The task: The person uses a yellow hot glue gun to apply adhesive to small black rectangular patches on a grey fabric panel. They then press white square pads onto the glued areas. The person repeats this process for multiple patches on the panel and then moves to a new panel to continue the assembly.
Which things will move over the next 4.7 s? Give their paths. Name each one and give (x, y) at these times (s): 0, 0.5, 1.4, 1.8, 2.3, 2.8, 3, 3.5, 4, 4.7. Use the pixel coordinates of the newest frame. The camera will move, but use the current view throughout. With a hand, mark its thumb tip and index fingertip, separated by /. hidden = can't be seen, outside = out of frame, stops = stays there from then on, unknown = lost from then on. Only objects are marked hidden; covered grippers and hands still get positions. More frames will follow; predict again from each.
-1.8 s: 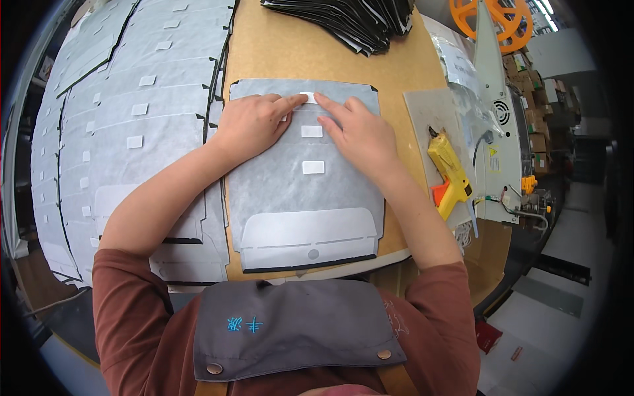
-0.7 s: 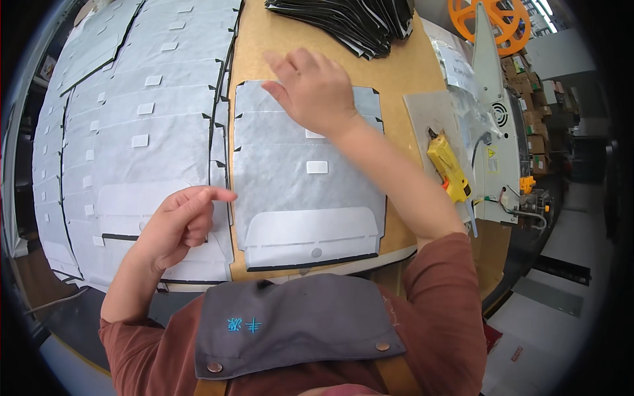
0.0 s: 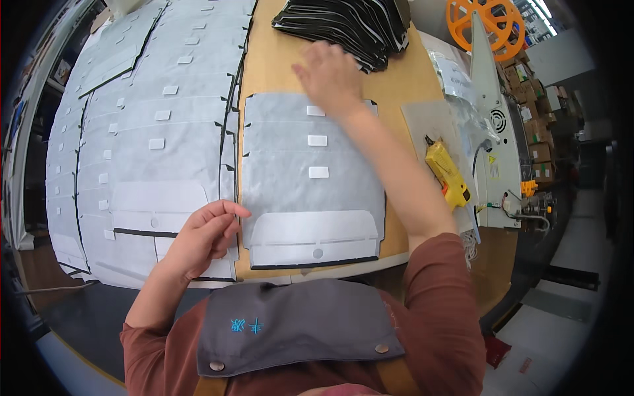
grey fabric panels with white pads: (312, 181) (300, 186) (221, 163) (105, 79) (97, 99) (93, 96) stops
grey fabric panels with black patches: hidden outside outside outside outside outside outside outside outside (326, 33)
left hand: (229, 217)/(244, 214) (241, 193)/(239, 174) (202, 120)/(206, 111) (84, 77)/(87, 72) (78, 103)/(75, 95) (83, 85)/(83, 74) (129, 122)/(135, 97) (146, 172)/(152, 159) (156, 173)/(161, 167) (168, 194)/(172, 192)
right hand: (295, 69)/(307, 52) (311, 117)/(321, 105) (341, 100)/(347, 75) (344, 158)/(347, 136) (345, 163)/(348, 141) (353, 107)/(366, 76) outside outside outside (346, 59)/(356, 30)

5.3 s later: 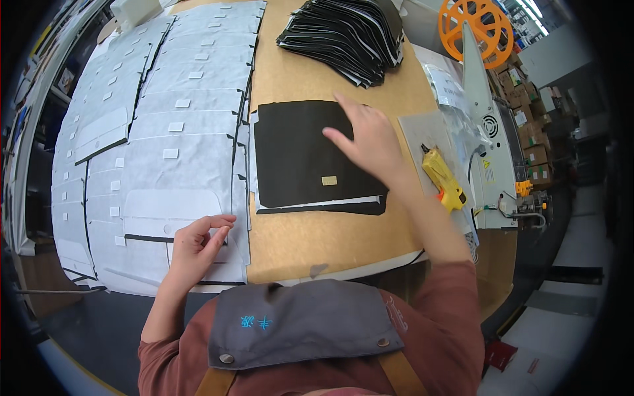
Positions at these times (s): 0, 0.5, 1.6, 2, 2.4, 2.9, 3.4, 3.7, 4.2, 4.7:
grey fabric panels with black patches: (317, 155) (321, 153) (322, 183) (321, 176) (320, 173) (319, 173) (317, 173) (319, 172) (319, 181) (256, 213)
single grey panel with black backing: hidden hidden hidden hidden hidden hidden hidden hidden (380, 157) (339, 162)
left hand: (224, 228)/(228, 226) (235, 229)/(239, 225) (265, 204)/(254, 177) (262, 194)/(253, 155) (263, 189)/(265, 157) (253, 138)/(251, 120) (265, 115)/(259, 109) (270, 112)/(266, 103) (272, 169)/(261, 175) (201, 206)/(202, 210)
right hand: (325, 139)/(337, 102) (317, 106)/(323, 95) (339, 243)/(324, 226) (334, 234)/(320, 219) (334, 231)/(322, 215) (344, 188)/(350, 171) (328, 120)/(331, 113) (288, 111)/(288, 101) (330, 120)/(334, 114) (323, 121)/(332, 109)

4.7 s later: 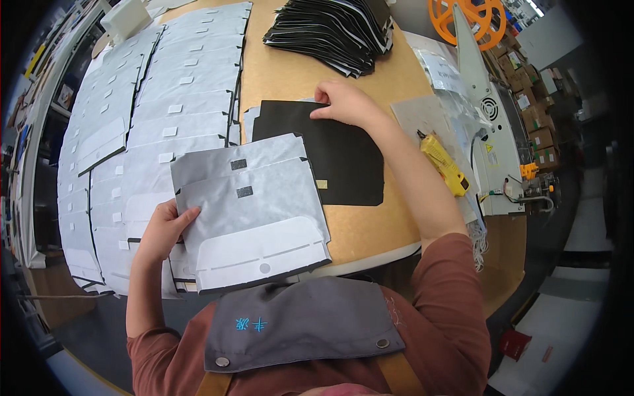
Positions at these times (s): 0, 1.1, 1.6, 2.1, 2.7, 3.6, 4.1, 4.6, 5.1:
grey fabric panels with black patches: (250, 210) (253, 221) (253, 228) (254, 226) (253, 221) (253, 218) (314, 179) stops
single grey panel with black backing: (332, 153) (310, 140) (310, 140) (313, 125) outside (362, 18) stops
left hand: (197, 207)/(199, 212) (197, 192)/(201, 202) (206, 207)/(202, 193) (209, 216)/(200, 199) (208, 220)/(200, 205) (206, 221)/(201, 202) (256, 147)/(243, 121) (258, 137)/(247, 125) (256, 138)/(248, 127)
right hand: (313, 114)/(321, 101) (282, 279)/(278, 281) (273, 295)/(270, 291) (353, 116)/(371, 109) outside (298, 166)/(295, 156) (370, 136)/(378, 119) (348, 129)/(363, 127) (353, 135)/(361, 133)

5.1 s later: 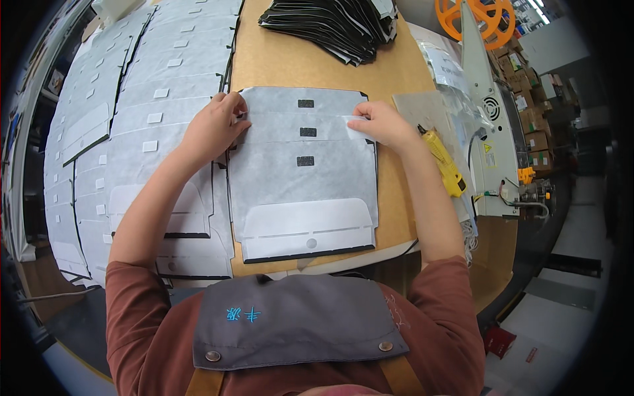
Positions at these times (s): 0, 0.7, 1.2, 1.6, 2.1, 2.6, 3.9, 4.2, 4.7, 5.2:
yellow hot glue gun: (446, 164) (446, 164) (446, 164) (446, 164) (446, 164) (446, 164) (442, 167) (445, 167) (565, 228) (566, 201)
left hand: (247, 125)/(239, 113) (256, 149)/(245, 144) (257, 120)/(246, 107) (256, 117)/(242, 115) (271, 167)/(274, 151) (276, 218)/(296, 204) (369, 216)/(384, 204) (404, 204)/(413, 187) (422, 219)/(424, 201) (321, 289)/(322, 290)
right hand: (350, 126)/(359, 124) (353, 148)/(365, 147) (355, 130)/(364, 120) (347, 121)/(360, 122) (339, 130)/(353, 97) (322, 166)/(337, 132) (423, 193)/(441, 198) (430, 188)/(435, 185) (539, 244)/(540, 226) (559, 232)/(558, 187)

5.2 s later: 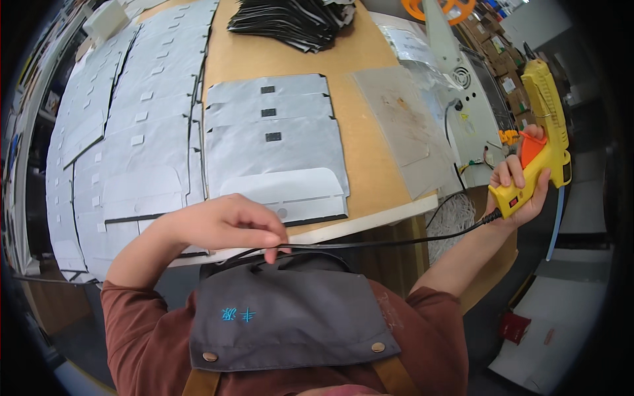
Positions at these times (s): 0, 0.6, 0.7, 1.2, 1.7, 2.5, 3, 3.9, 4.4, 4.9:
yellow hot glue gun: (545, 134) (336, 149) (340, 151) (340, 156) (345, 157) (341, 154) (350, 154) (344, 154) (354, 159) (352, 156)
left hand: (279, 247)/(285, 254) (239, 193)/(246, 172) (238, 192)/(244, 169) (237, 195)/(244, 168) stops
right hand: (546, 171)/(534, 125) (347, 191)/(340, 155) (347, 195)/(341, 159) (345, 198)/(337, 163) (351, 200)/(342, 164) (347, 194)/(341, 161) (356, 190)/(351, 163) (350, 193)/(343, 162) (357, 198)/(352, 167) (354, 182)/(353, 173)

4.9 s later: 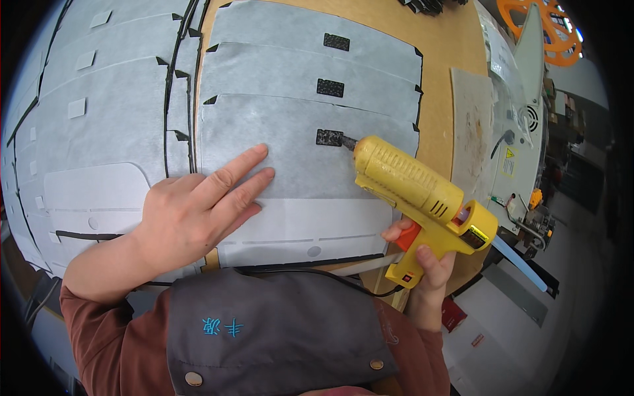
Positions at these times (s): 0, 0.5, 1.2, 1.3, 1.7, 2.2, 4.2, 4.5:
right hand: (422, 247)/(411, 209) (414, 252)/(409, 207) (407, 254)/(408, 203) (407, 255)/(409, 206) (418, 252)/(411, 211) stops

